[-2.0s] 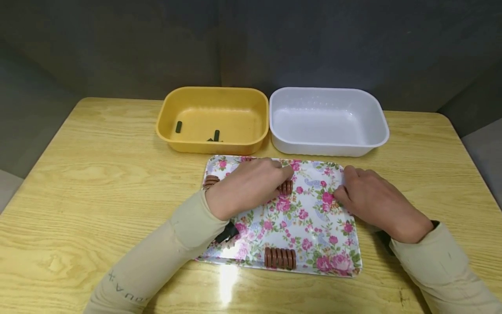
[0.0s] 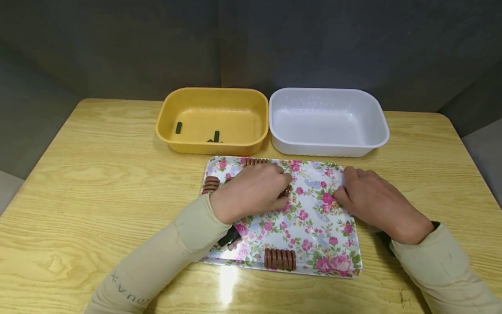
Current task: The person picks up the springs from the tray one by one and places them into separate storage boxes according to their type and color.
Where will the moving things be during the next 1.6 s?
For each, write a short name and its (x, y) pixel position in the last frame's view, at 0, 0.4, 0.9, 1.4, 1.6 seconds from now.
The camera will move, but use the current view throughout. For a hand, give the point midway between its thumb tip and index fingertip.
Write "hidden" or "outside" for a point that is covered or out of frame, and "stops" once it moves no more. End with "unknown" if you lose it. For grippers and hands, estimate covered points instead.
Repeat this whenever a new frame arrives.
reddish-brown coil spring: (283, 191) (283, 191) (284, 191) (282, 189) (283, 178)
left hand: (287, 195) (286, 192) (286, 191) (288, 191) (289, 185)

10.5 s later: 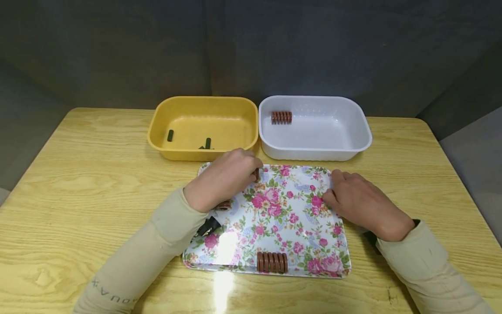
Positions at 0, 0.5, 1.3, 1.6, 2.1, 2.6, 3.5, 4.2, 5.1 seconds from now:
reddish-brown coil spring: (254, 174) (254, 175) (253, 176) (253, 177) (252, 180) (252, 181) (257, 182) (257, 174) (262, 150)
left hand: (264, 173) (265, 173) (262, 179) (261, 178) (258, 181) (259, 184) (263, 186) (271, 177) (280, 156)

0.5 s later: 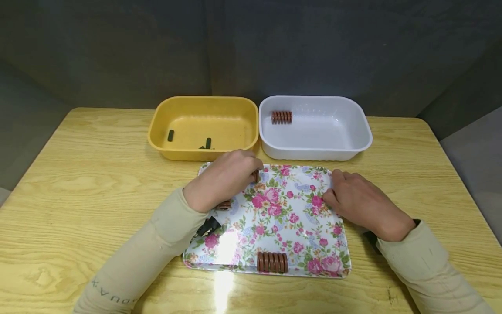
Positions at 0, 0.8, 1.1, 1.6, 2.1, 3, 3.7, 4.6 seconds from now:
reddish-brown coil spring: (254, 175) (253, 176) (253, 177) (253, 180) (253, 180) (257, 182) (257, 174) (262, 150)
left hand: (265, 173) (262, 179) (261, 178) (258, 181) (259, 183) (263, 186) (271, 177) (280, 156)

